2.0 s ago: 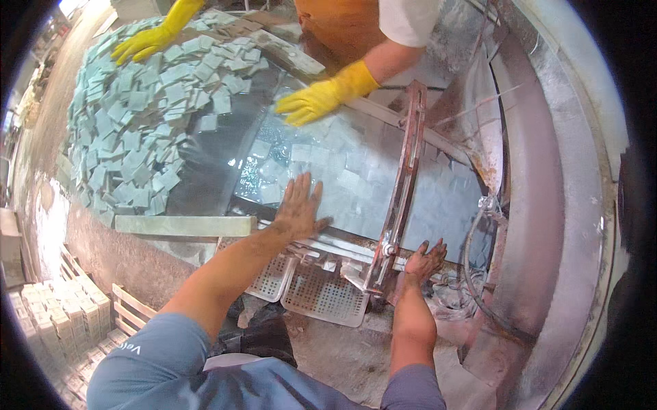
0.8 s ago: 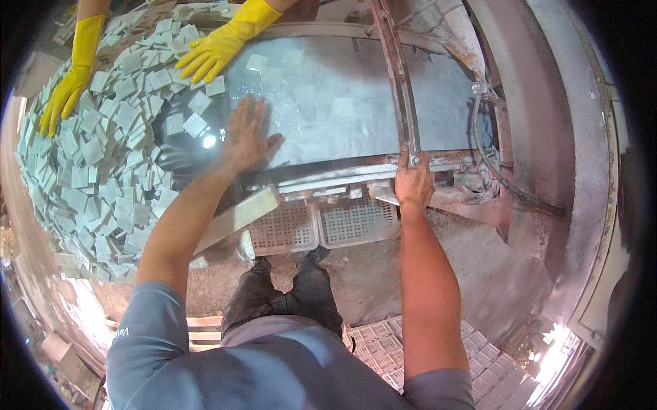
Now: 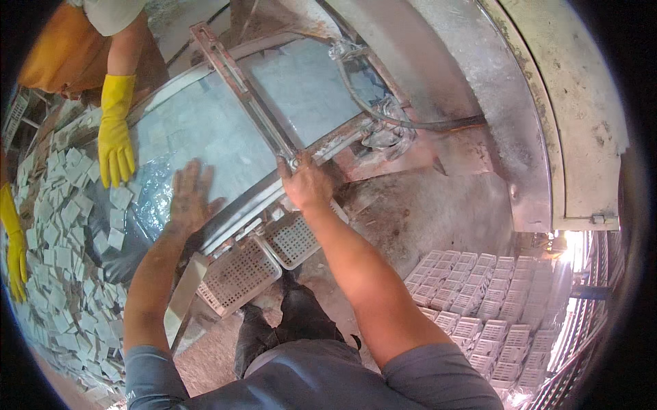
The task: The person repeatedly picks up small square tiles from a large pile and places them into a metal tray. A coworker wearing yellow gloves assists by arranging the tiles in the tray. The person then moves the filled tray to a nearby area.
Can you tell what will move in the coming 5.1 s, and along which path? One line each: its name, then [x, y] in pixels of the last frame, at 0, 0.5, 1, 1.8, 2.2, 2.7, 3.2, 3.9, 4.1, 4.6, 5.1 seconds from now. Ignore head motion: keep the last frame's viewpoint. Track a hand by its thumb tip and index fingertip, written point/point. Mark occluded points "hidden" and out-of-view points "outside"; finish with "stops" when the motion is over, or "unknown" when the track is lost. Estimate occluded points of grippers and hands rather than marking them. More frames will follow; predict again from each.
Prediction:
batch of small square tiles: [200, 169] [214, 158] [208, 154] [198, 167] [198, 172] [196, 172] [200, 174] [193, 166] [202, 160] [259, 104] [262, 87]
left hand: [218, 198]/[207, 167] [255, 167]/[244, 142] [249, 178]/[240, 149] [220, 188]/[202, 162] [227, 195]/[208, 169] [230, 195]/[209, 171] [228, 193]/[209, 165] [229, 184]/[210, 157] [233, 173]/[220, 144] [267, 127]/[260, 98] [230, 122]/[261, 125]
right hand: [279, 160]/[305, 155] [275, 167]/[299, 162] [272, 167]/[295, 163] [313, 135]/[317, 126] [318, 62]/[333, 51] [306, 55]/[324, 47] [290, 70]/[301, 53] [330, 129]/[348, 123] stops

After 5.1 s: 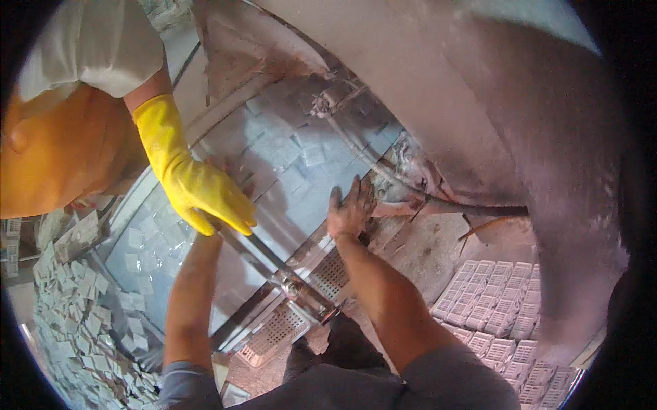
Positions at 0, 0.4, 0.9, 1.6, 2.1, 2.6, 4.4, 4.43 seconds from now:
batch of small square tiles: [236, 179] [203, 237] [207, 240] [188, 216] [184, 233] [202, 257] [198, 235] [197, 235]
left hand: [210, 237]/[247, 233] [234, 222]/[216, 198] [217, 225]/[195, 204] [213, 211]/[195, 183] [205, 220]/[180, 197] [253, 257]/[212, 233] [243, 231]/[216, 202] [241, 235]/[212, 207]

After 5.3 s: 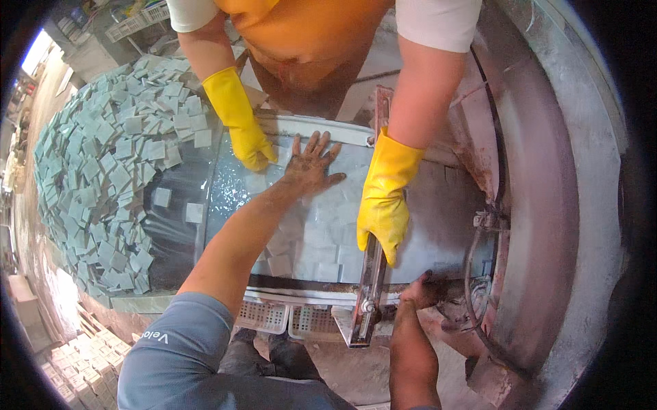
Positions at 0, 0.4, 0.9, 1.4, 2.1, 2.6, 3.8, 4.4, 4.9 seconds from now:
batch of small square tiles: [313, 184] [320, 188] [310, 209] [308, 212] [304, 230] [308, 232] hidden hidden hidden
bunch of pale green square tiles: hidden hidden hidden hidden hidden [89, 219] [128, 152] [154, 219] [199, 222]
left hand: [344, 175]/[338, 143] [353, 196]/[348, 159] [331, 223]/[320, 184] [321, 198]/[305, 168] [304, 229]/[278, 192] [206, 326]/[196, 305] [159, 168]/[149, 137] [184, 226]/[171, 194] [222, 234]/[219, 204]
right hand: [430, 271]/[447, 277] [429, 272]/[444, 278] [427, 272]/[445, 277] [427, 268]/[446, 275] [425, 263]/[443, 269] [406, 271]/[422, 265] [366, 288]/[389, 290] [359, 286]/[382, 287] [359, 285]/[385, 288]

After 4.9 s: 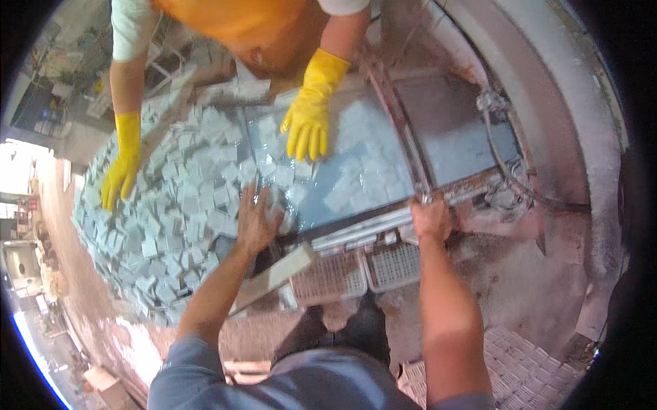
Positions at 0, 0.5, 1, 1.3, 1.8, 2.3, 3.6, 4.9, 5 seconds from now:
bunch of pale green square tiles: [257, 200] [276, 202] [272, 200] [275, 203] [318, 193] [263, 202] [344, 179] [343, 174] [340, 173]
left hand: [278, 211]/[266, 185] [293, 218]/[293, 193] [289, 211]/[285, 187] [297, 217]/[281, 190] [337, 210]/[333, 182] [273, 199]/[267, 184] [356, 189]/[353, 174] [364, 186]/[369, 173] [364, 186]/[373, 174]

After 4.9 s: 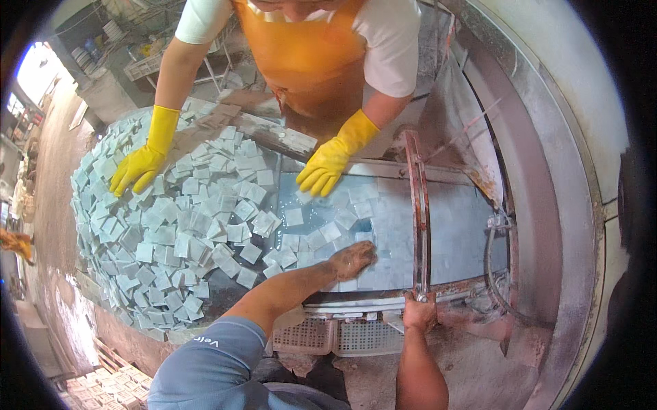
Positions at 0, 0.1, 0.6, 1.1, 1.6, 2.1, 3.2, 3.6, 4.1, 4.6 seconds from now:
bunch of pale green square tiles: [354, 251] [352, 250] [343, 248] [348, 223] [353, 242] [342, 240] [333, 253] [337, 255] [363, 245] [367, 253]
left hand: [364, 263]/[373, 254] [364, 264]/[376, 256] [356, 263]/[356, 249] [362, 230]/[360, 210] [365, 256]/[364, 241] [354, 256]/[355, 230] [346, 263]/[345, 252] [347, 266]/[353, 250] [367, 270]/[382, 242] [374, 278]/[384, 248]

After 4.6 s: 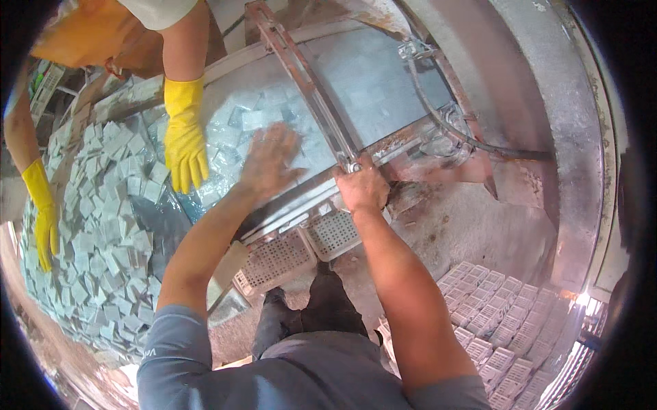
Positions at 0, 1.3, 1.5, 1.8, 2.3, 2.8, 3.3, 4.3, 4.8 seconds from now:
bunch of pale green square tiles: [272, 149] [229, 175] [231, 172] [252, 167] [256, 175] [258, 175] [252, 171] [238, 181] [240, 174]
left hand: [296, 170]/[289, 134] [248, 188]/[226, 167] [241, 177]/[213, 166] [272, 179]/[234, 169] [284, 187]/[240, 181] [280, 204]/[247, 186] [283, 192]/[246, 169] [241, 190]/[228, 186] [217, 202]/[208, 182]
right hand: [335, 169]/[356, 163] [340, 166]/[363, 152] stops

